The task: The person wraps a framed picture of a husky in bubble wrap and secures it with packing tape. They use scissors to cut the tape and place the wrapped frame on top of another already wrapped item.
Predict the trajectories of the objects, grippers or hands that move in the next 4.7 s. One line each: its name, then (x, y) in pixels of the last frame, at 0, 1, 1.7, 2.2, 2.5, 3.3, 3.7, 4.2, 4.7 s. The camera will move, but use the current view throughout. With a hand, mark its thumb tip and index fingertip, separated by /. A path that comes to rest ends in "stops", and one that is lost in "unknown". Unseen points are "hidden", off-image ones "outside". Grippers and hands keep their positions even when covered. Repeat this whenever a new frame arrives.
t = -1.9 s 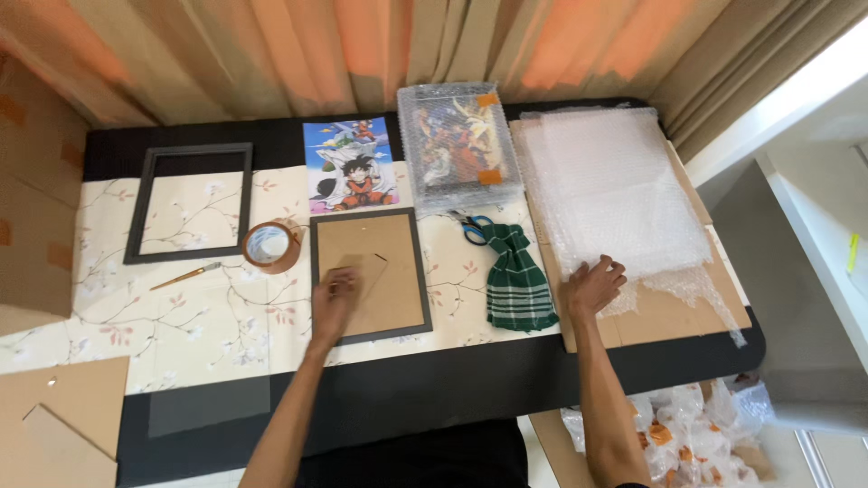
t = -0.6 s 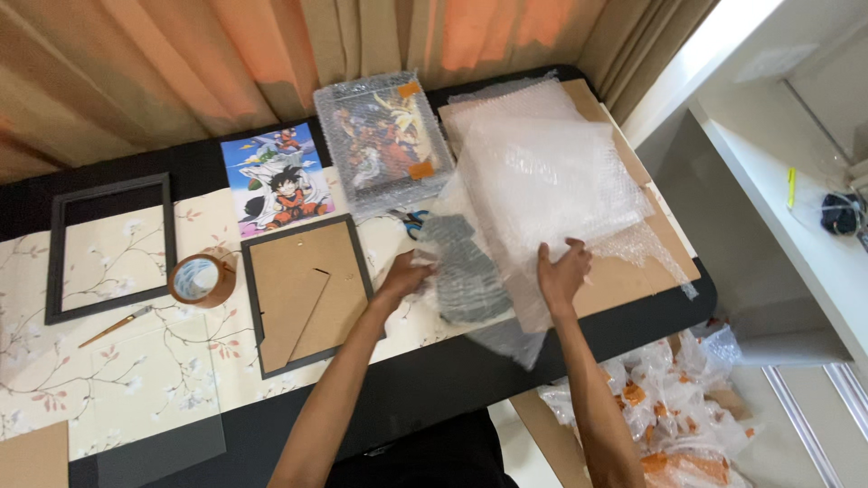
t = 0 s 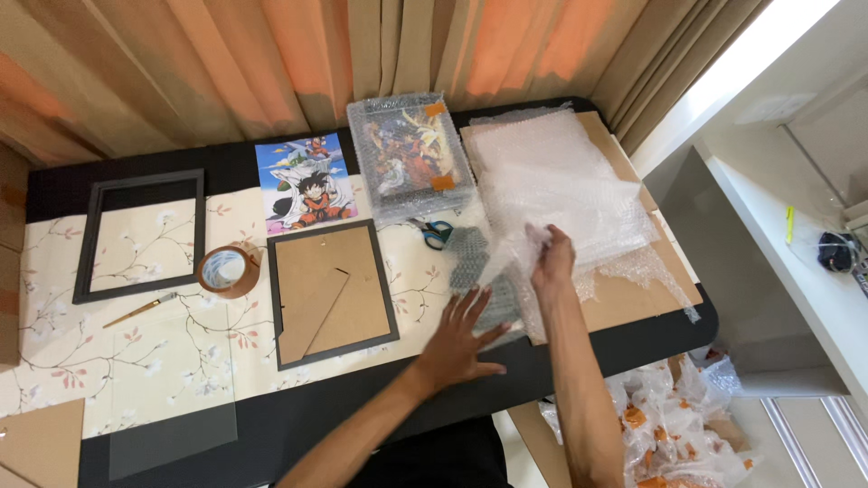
long bubble wrap sheet: (536, 244) (221, 238) (261, 308) (313, 312) (294, 310) (345, 332) (362, 344) stops
left hand: (508, 373)/(515, 322) (10, 212)/outside (18, 355)/(25, 352) (54, 322)/(69, 320) (2, 349)/(22, 348) (89, 368)/(108, 358) (134, 373)/(147, 370) (131, 373)/(132, 374) (114, 372)/(114, 373)
right hand: (547, 226)/(540, 227) (582, 220)/(629, 209) (464, 243)/(467, 244) (533, 267)/(528, 272) (520, 259)/(516, 261) (564, 287)/(564, 291) (535, 287)/(541, 286) (546, 294)/(550, 291) (541, 294)/(554, 284)

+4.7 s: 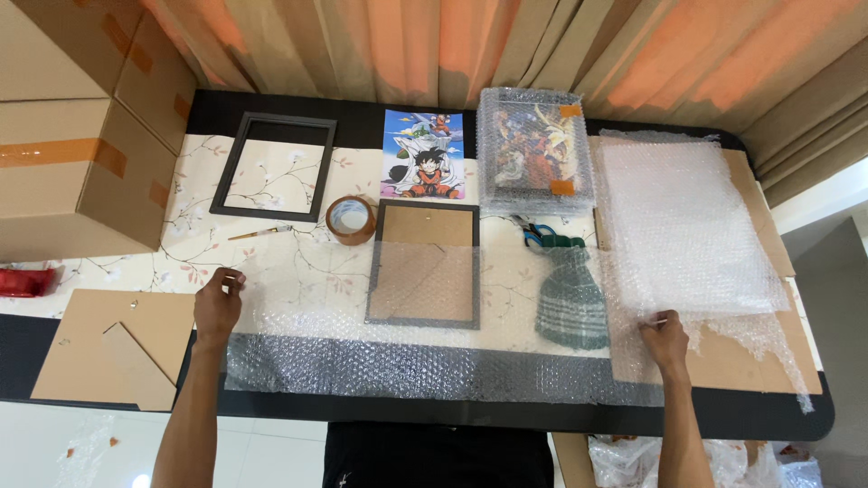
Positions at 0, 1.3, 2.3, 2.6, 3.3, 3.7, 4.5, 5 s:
black picture frame with brown backing: (425, 262) (425, 262) (425, 262) (425, 262) (425, 262) (425, 262) (424, 257) (411, 216)
brown packing tape roll: (350, 220) (352, 211) (351, 163) (351, 161) (297, 152) (276, 175) stops
left hand: (239, 279)/(239, 280) (333, 232)/(340, 228) (346, 175)/(343, 176) (351, 175)/(344, 167) (299, 173)/(299, 162) (287, 194)/(286, 182) (378, 214)/(367, 207) (366, 174)/(361, 168)
right hand: (638, 329)/(654, 322) (521, 268)/(521, 261) (522, 270)/(521, 263) (521, 268)/(519, 262) (519, 268)/(519, 262) (516, 266)/(516, 261) (478, 222)/(489, 216) (448, 197)/(465, 180)

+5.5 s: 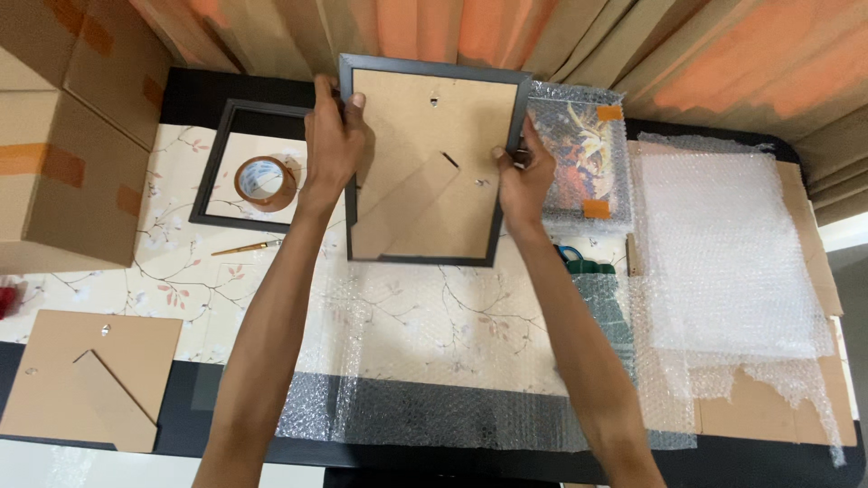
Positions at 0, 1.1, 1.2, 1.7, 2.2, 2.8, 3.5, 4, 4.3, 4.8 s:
long bubble wrap sheet: (453, 352) (453, 352) (453, 352) (459, 347) (460, 343) (456, 307) stops
black picture frame with brown backing: (429, 165) (452, 361) (452, 362) (452, 357) (452, 357) (452, 314) (449, 317) (446, 316) (442, 314) (438, 313)
left hand: (355, 94)/(343, 94) (399, 301)/(396, 297) (394, 293)/(389, 281) (313, 269)/(314, 248) (312, 254)/(312, 251) (325, 207)/(312, 202) (354, 292)/(357, 283) (382, 319)/(384, 312) (381, 316)/(386, 304) (373, 315)/(380, 301)
right hand: (497, 152)/(520, 111) (504, 340)/(520, 315) (510, 340)/(520, 317) (623, 300)/(625, 268) (637, 287)/(638, 283) (632, 258)/(648, 253) (552, 305)/(547, 301) (507, 327)/(509, 311) (505, 335)/(506, 306) (500, 335)/(502, 308)

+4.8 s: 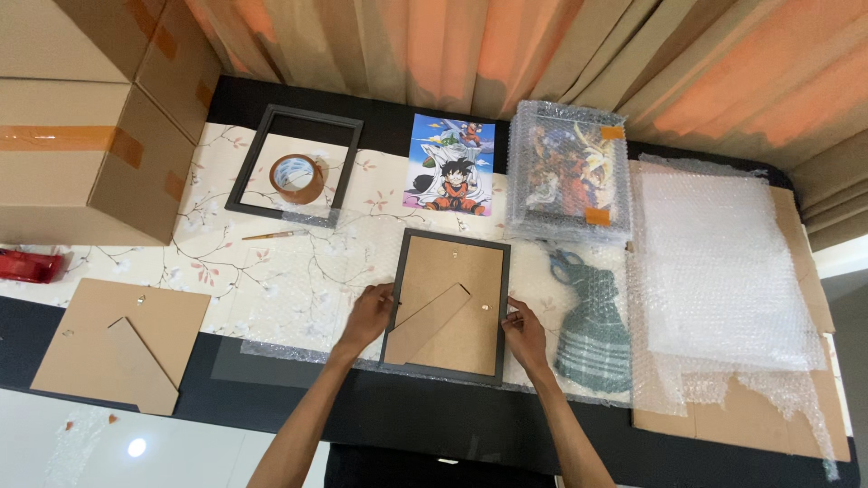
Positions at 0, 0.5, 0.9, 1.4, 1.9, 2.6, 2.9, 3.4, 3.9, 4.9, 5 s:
long bubble wrap sheet: (458, 301) (455, 301) (459, 306) (497, 318) (516, 323) (505, 318) stops
left hand: (389, 298)/(396, 287) (269, 295)/(248, 285) (271, 277)/(271, 278) (444, 306)/(450, 291) (480, 328)/(488, 306) (389, 334)/(399, 319) (395, 332)/(403, 318) (404, 331)/(409, 322) (392, 322)/(393, 304) (406, 304)/(395, 301) (412, 298)/(388, 295)
right hand: (505, 325)/(507, 301) (502, 322)/(505, 306) (503, 322)/(508, 308) (508, 320)/(510, 313) (521, 332)/(513, 331) (518, 353)/(511, 332) (504, 330)/(509, 334) (502, 337)/(506, 337) (521, 344)/(521, 344) (518, 340)/(514, 329) (516, 346)/(515, 331)

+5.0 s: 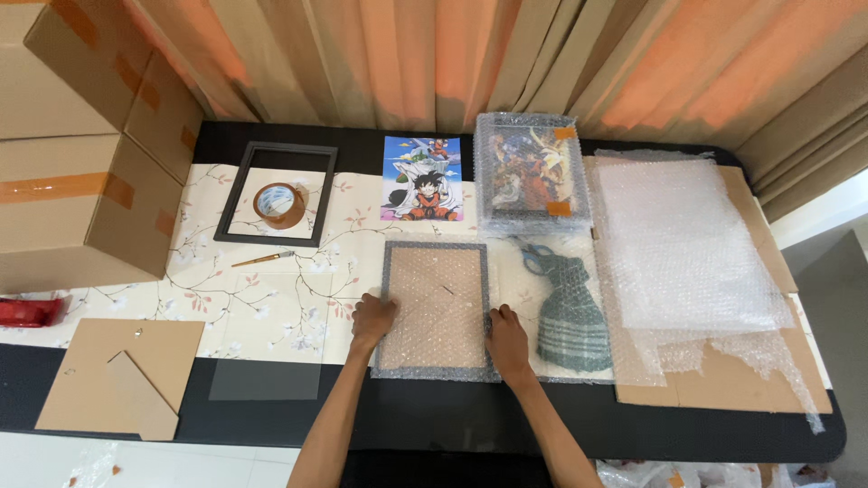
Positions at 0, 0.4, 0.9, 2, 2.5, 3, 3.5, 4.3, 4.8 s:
long bubble wrap sheet: (483, 310) (483, 308) (439, 313) (417, 315) (414, 316) stops
black picture frame with brown backing: (433, 309) (432, 306) (383, 311) (355, 314) (353, 318) stops
left hand: (394, 301)/(372, 302) (396, 294)/(376, 298) (348, 294)/(339, 297) (318, 303)/(305, 305) (316, 313)/(306, 317) stops
right hand: (495, 334)/(493, 320) (496, 340)/(492, 320) (446, 355)/(438, 329) (415, 314)/(417, 308) (402, 294)/(404, 282) (406, 283)/(413, 267) (413, 272)/(414, 263) (407, 282)/(407, 281) (409, 295)/(411, 295)

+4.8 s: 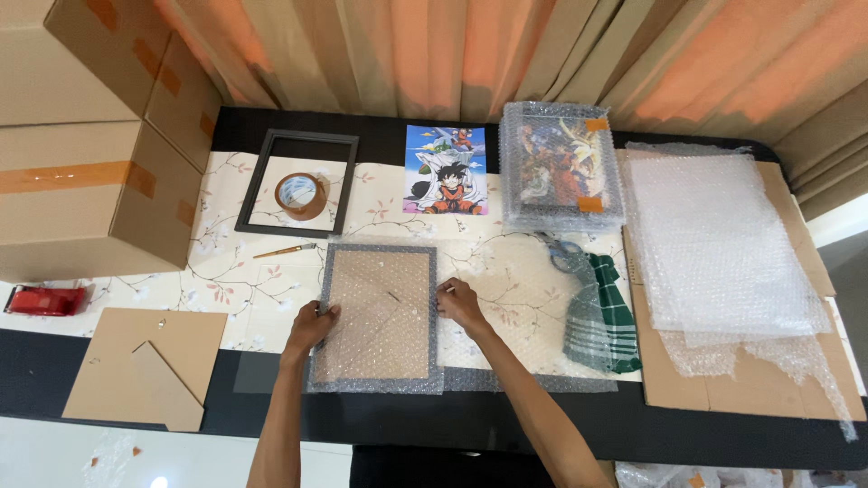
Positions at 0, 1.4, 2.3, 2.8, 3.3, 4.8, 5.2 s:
long bubble wrap sheet: (437, 317) (438, 316) (437, 315) (439, 315) (439, 315) (493, 309) (523, 310)
black picture frame with brown backing: (377, 316) (377, 315) (377, 312) (378, 312) (378, 309) (438, 296) (478, 297)
left hand: (341, 307)/(326, 309) (343, 310)/(327, 311) (339, 301)/(323, 302) (337, 306)/(322, 306) (341, 303)/(327, 303) (456, 295)/(436, 279) (488, 297)/(468, 280)
right hand: (437, 292)/(438, 292) (439, 343)/(438, 340) (434, 326)/(439, 338) (428, 308)/(434, 302) (435, 300)/(440, 297) (445, 295)/(448, 294) (490, 281)/(479, 283)

